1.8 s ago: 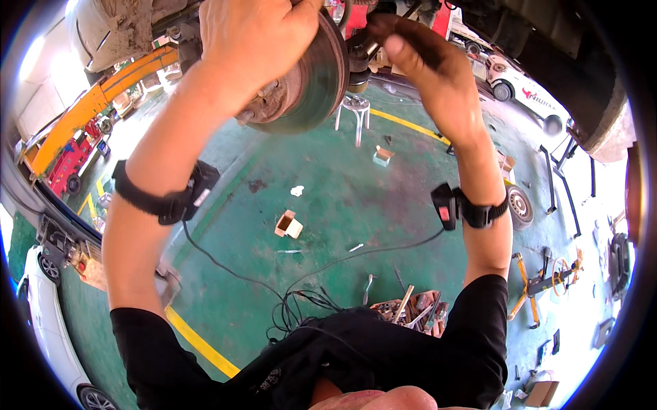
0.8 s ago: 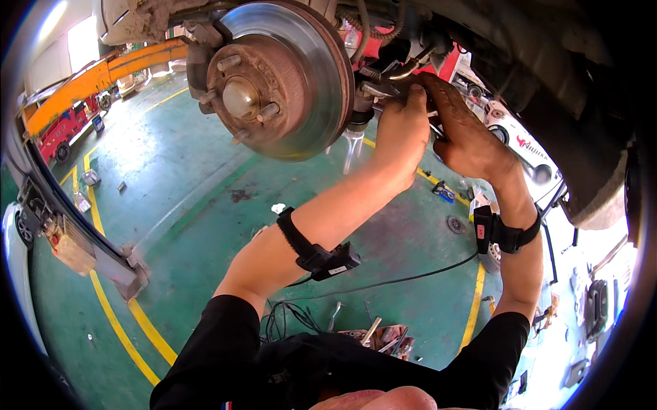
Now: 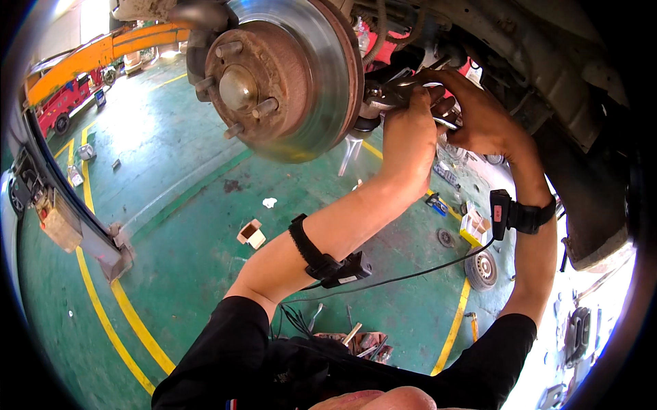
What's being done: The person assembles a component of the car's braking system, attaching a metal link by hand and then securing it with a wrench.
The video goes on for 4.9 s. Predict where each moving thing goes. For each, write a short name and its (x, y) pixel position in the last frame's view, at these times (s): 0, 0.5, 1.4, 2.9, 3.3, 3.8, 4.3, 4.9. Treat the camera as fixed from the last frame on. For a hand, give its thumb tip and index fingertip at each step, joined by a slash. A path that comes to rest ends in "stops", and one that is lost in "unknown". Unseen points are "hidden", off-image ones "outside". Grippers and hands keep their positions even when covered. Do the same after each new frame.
long-handled metal pliers: (402, 99) (407, 110) (406, 98) (415, 100) (414, 102) (413, 97) (414, 94) (425, 108)
left hand: (424, 87)/(440, 86) (427, 97)/(439, 104) (424, 146)/(423, 123) (363, 26)/(340, 24) (364, 29)/(340, 19) (356, 23)/(338, 16) (359, 20)/(340, 12) (358, 22)/(341, 20)
right hand: (453, 132)/(428, 76) (452, 154)/(440, 97) (479, 119)/(459, 87) (483, 124)/(466, 91) (477, 123)/(472, 91) (476, 119)/(463, 91) (480, 112)/(458, 79) (488, 141)/(480, 103)

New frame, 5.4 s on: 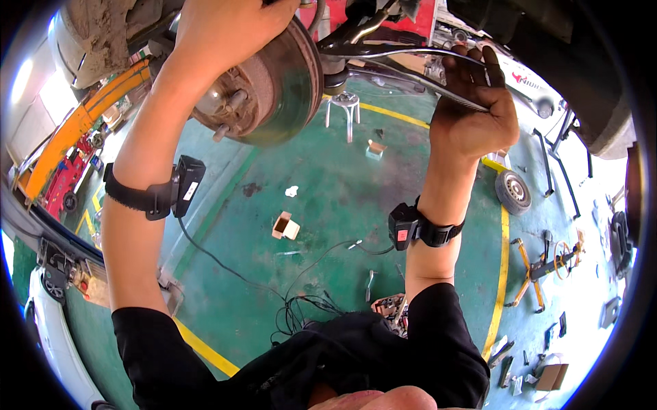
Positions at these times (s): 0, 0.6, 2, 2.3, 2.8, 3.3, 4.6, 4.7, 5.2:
long-handled metal pliers: (400, 63) (400, 50) (385, 46) (408, 61) (380, 40) (404, 58) (400, 61) (398, 56) (396, 46)
left hand: outside/(271, 6) outside/(270, 3) outside/(284, 4) outside/(282, 4) outside/(283, 3) outside/(275, 1) outside/(268, 6) outside/(269, 3) outside/(274, 4)
right hand: (484, 79)/(476, 42) (488, 67)/(468, 22) (452, 44)/(426, 15) (505, 93)/(495, 39) (439, 38)/(411, 14) (498, 87)/(479, 33) (499, 79)/(485, 41) (489, 74)/(468, 35) (463, 51)/(437, 20)

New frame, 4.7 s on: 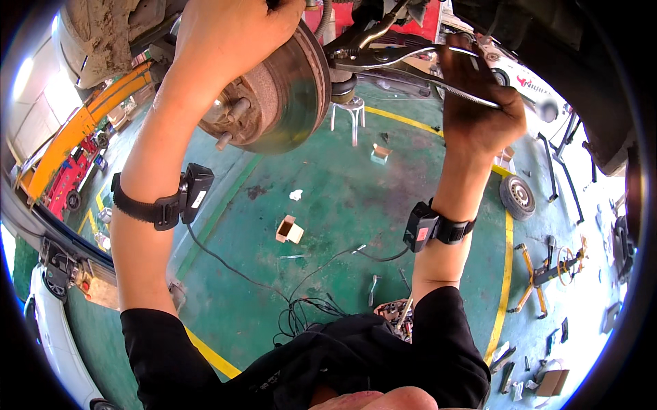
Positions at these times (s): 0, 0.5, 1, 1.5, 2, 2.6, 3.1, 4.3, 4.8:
long-handled metal pliers: (407, 61) (405, 51) (394, 50) (388, 44) (392, 50) (435, 89) (391, 254) (430, 363) (429, 398)
left hand: outside/(274, 5) outside/(280, 6) outside outside/(274, 5) outside/(270, 1) outside/(275, 3) (286, 0)/(270, 15) outside (325, 1)/outside
right hand: (499, 83)/(478, 41) (473, 57)/(446, 25) (458, 51)/(427, 22) (453, 39)/(424, 11) (450, 55)/(436, 41) (497, 96)/(473, 54) (423, 255)/(420, 243) (463, 369)/(462, 372) (446, 407)/(445, 408)

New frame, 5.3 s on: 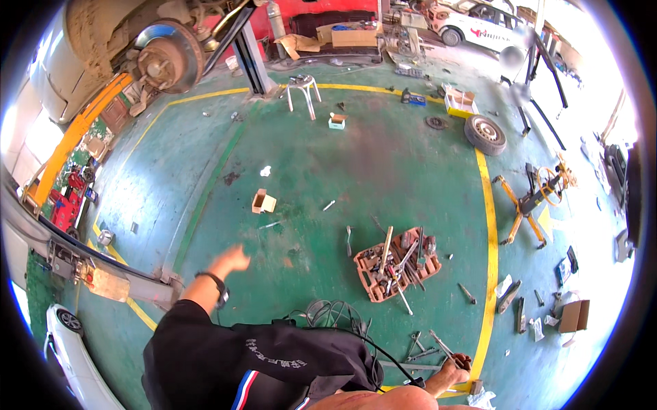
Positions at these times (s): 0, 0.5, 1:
long-handled metal pliers: (447, 350) (453, 357) (472, 351)
left hand: (246, 263)/(241, 256) (277, 282)/(271, 283) (312, 281)/(305, 284)
right hand: (469, 361)/(471, 359) (479, 366)/(479, 368) (487, 363)/(487, 361)

